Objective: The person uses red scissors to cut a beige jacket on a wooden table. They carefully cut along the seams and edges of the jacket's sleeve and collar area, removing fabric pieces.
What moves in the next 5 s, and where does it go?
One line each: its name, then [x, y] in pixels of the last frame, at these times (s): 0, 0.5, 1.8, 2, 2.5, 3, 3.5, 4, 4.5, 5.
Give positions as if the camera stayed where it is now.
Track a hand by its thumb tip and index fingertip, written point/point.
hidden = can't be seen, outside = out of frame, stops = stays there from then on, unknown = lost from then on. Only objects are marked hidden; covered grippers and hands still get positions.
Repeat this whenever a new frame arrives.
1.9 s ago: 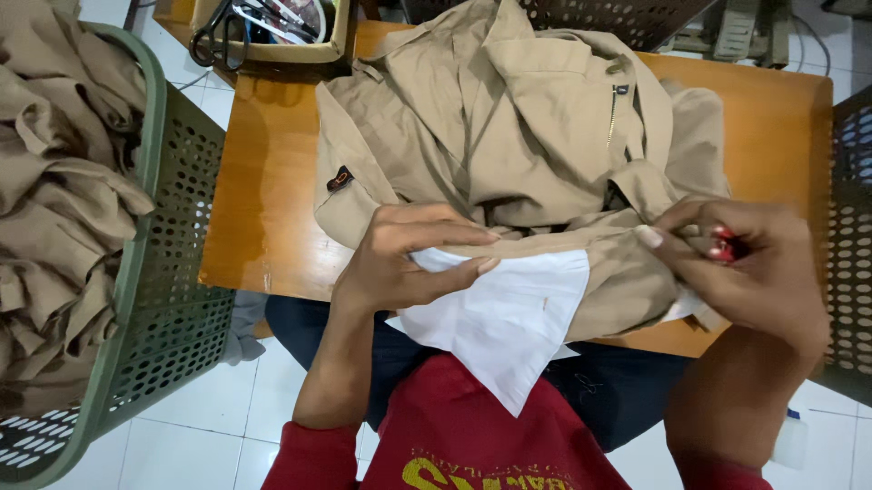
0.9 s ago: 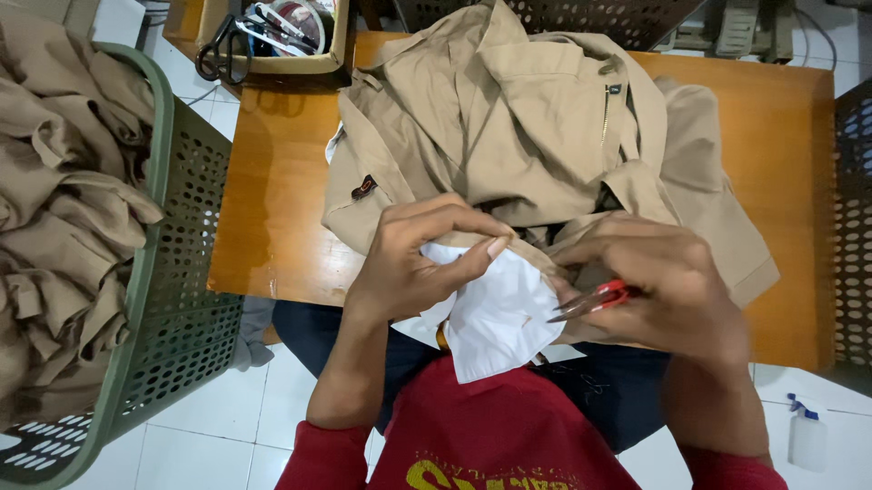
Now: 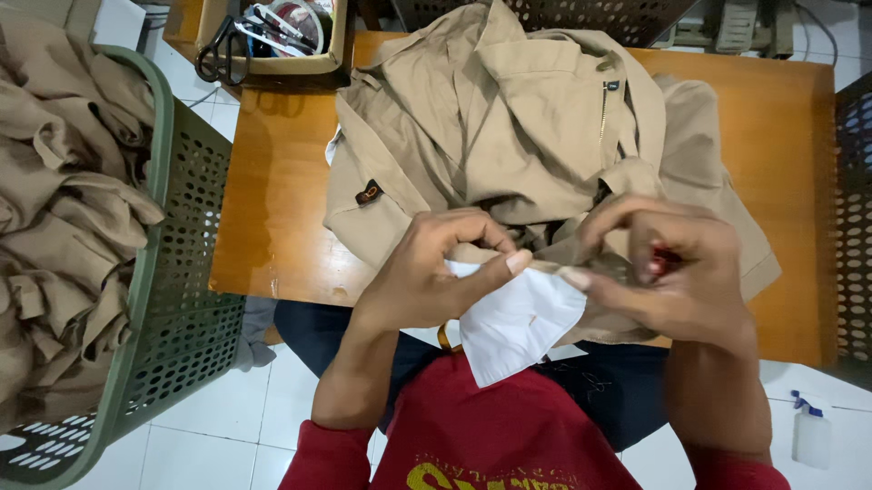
red thread snip scissors: [659, 260] [668, 284] [641, 234] [659, 231] [651, 220] [658, 222] [666, 257] [685, 254] [648, 229] [603, 329]
left hand: [524, 259]/[512, 264] [528, 245]/[513, 263] [546, 266]/[533, 277] [534, 253]/[523, 271] [533, 266]/[526, 271] [532, 256]/[521, 265] [530, 261]/[520, 264] [538, 269]/[530, 271] [543, 265]/[535, 278] [537, 254]/[507, 288]
right hand: [578, 285]/[651, 286] [575, 280]/[661, 309] [566, 271]/[644, 273] [580, 283]/[666, 269] [570, 282]/[655, 261] [573, 277]/[660, 262] [591, 285]/[673, 280] [592, 279]/[684, 296] [572, 259]/[657, 264] [585, 317]/[583, 364]

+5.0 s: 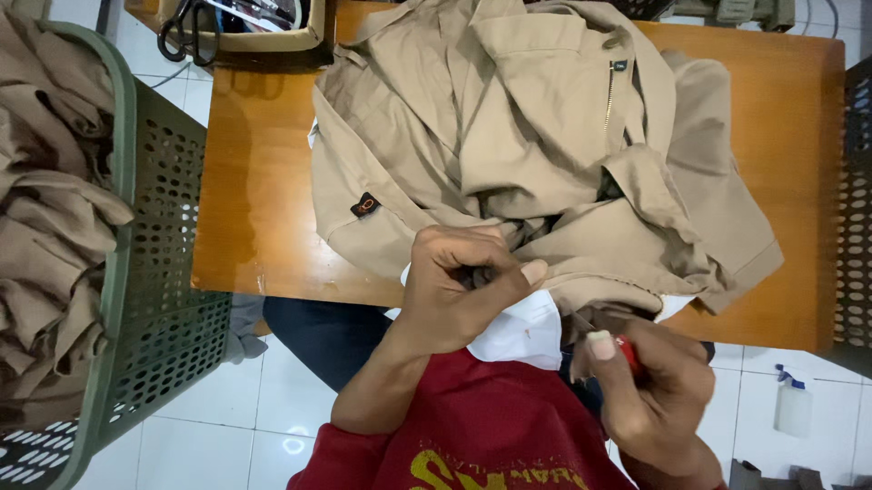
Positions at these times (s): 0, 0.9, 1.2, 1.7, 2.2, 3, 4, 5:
red thread snip scissors: [613, 343] [591, 327] [592, 325] [588, 327] [588, 329] [581, 335] [577, 333] [570, 335]
left hand: [544, 267]/[511, 302] [551, 275]/[510, 310] [550, 276]/[515, 309] [550, 273]/[509, 310] [551, 274]/[517, 308] [552, 280]/[500, 317] [550, 282]/[513, 313] [551, 287]/[523, 314]
right hand: [595, 331]/[590, 378] [573, 315]/[578, 373] [577, 314]/[583, 368] [571, 314]/[586, 371] [570, 315]/[584, 373] [568, 323]/[590, 363] [563, 324]/[584, 354] [558, 331]/[584, 352]

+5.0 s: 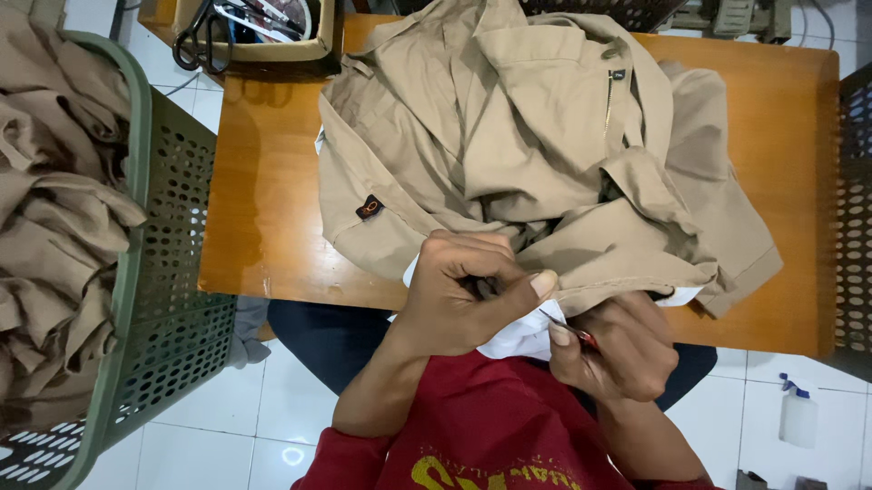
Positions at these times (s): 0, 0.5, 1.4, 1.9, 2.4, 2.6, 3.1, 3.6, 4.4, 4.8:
red thread snip scissors: [574, 331] [580, 330] [625, 354] [628, 318] [608, 329] [584, 351] [608, 336] [593, 324] stops
left hand: [555, 280]/[527, 308] [560, 272]/[531, 300] [549, 262]/[523, 291] [550, 255]/[538, 280] [550, 260]/[542, 279] [550, 258]/[544, 273] [551, 252]/[544, 275] [549, 263]/[541, 285] stops
right hand: [562, 326]/[587, 348] [574, 326]/[571, 327] [609, 339]/[603, 334] [548, 294]/[564, 282] [541, 297]/[548, 300] [523, 317]/[537, 320] [596, 320]/[631, 295] [582, 316]/[599, 295] stops

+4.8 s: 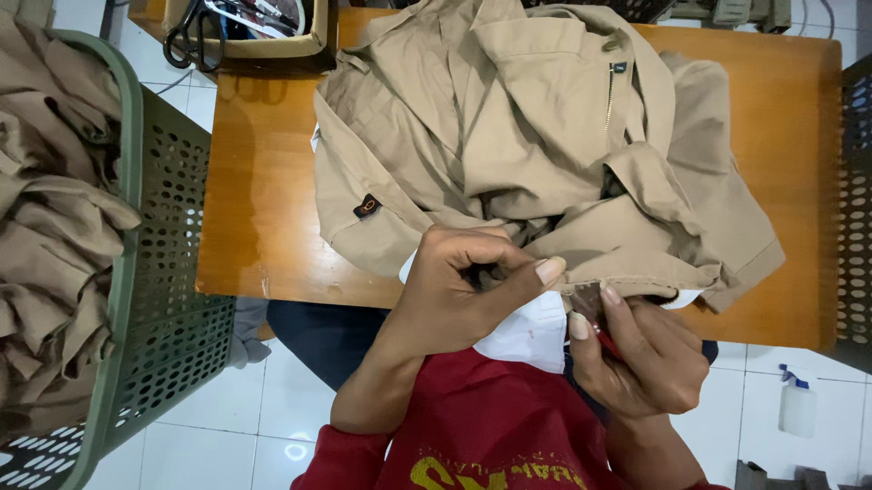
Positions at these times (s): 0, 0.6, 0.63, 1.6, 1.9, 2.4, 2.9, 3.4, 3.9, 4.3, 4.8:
red thread snip scissors: [598, 323] [610, 319] [610, 320] [596, 293] [590, 283] [579, 275] [576, 269] [587, 267] [604, 256] [613, 274] [613, 287]
left hand: [557, 267]/[544, 290] [562, 265]/[552, 284] [564, 266]/[553, 283] [555, 238]/[563, 236] [546, 234]/[558, 229] [537, 232]/[542, 229] [529, 231]/[535, 230] [522, 226]/[532, 227] [534, 224]/[529, 204] [532, 236]/[534, 237] [536, 251]/[541, 250]
right hand: [585, 316]/[605, 295] [596, 308]/[625, 288] [597, 307]/[625, 288] [582, 275]/[600, 251] [581, 268]/[592, 242] [578, 265]/[576, 245] [574, 257]/[571, 235] [565, 249]/[561, 220] [579, 250]/[572, 223] [582, 274]/[570, 247] [591, 292]/[585, 257]

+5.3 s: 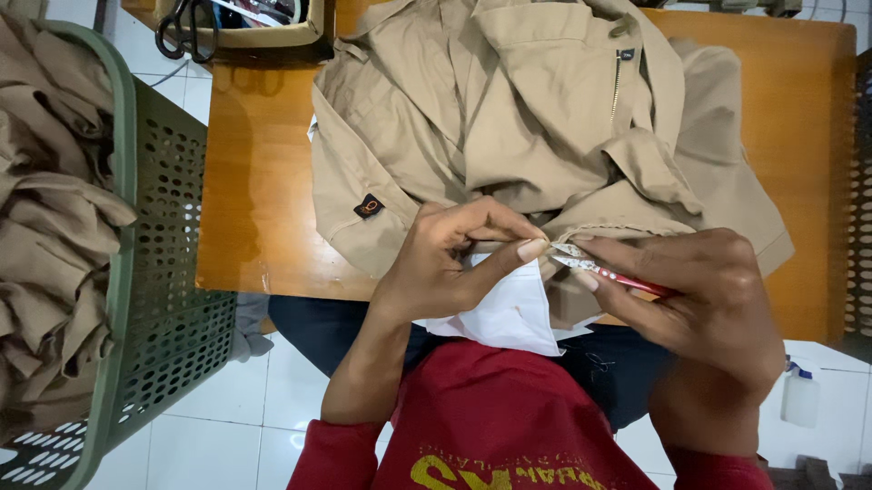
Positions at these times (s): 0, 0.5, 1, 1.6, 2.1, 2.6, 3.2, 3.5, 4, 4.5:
red thread snip scissors: [608, 274] [606, 268] [608, 271] [599, 267] [597, 263] [600, 259] [617, 262] [640, 264] [643, 276] [651, 286]
left hand: [537, 248]/[535, 238] [535, 249]/[531, 238] [535, 254]/[535, 245] [536, 253]/[532, 245] [533, 252]/[531, 244] [535, 248]/[530, 241] [510, 247]/[521, 229] [525, 266]/[524, 252] [547, 269]/[538, 281] [550, 281]/[543, 289]
right hand: [588, 279]/[583, 243] [591, 280]/[583, 237] [600, 283]/[589, 240] [605, 280]/[580, 246] [601, 278]/[579, 247] [603, 273]/[583, 238] [592, 260]/[591, 251] [598, 257]/[606, 255] [601, 276]/[601, 261] [618, 303]/[630, 263]

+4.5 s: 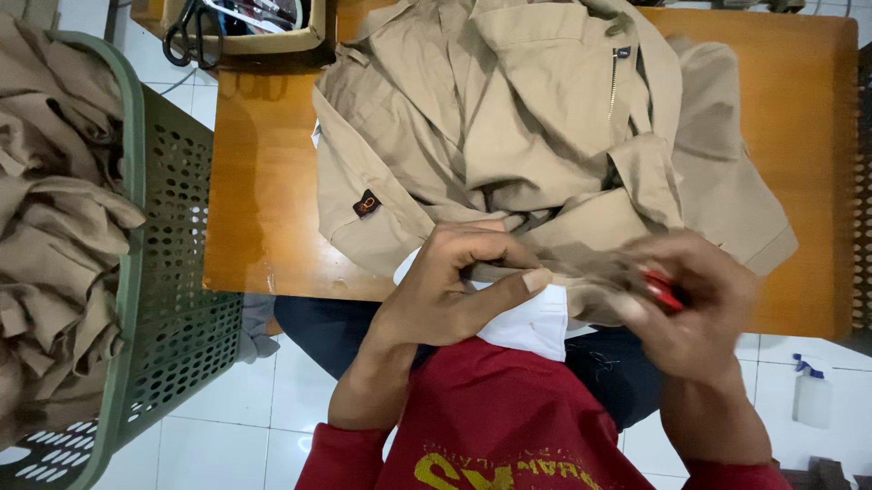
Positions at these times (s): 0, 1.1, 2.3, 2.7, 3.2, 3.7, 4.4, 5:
red thread snip scissors: [647, 283] [614, 298] [641, 272] [591, 279] [712, 358] [637, 275] [654, 298] [601, 319]
left hand: [545, 278]/[539, 287] [549, 277]/[532, 290] [545, 259]/[530, 276] [546, 251]/[541, 268] [546, 253]/[535, 270] [531, 273]/[528, 270] [522, 279]/[513, 295] [523, 278]/[516, 298]
right hand: [615, 300]/[626, 261] [590, 306]/[621, 275] [611, 297]/[636, 255] [570, 271]/[558, 244] [659, 385]/[697, 377] [581, 252]/[586, 266] [608, 295]/[625, 263] [567, 315]/[606, 322]

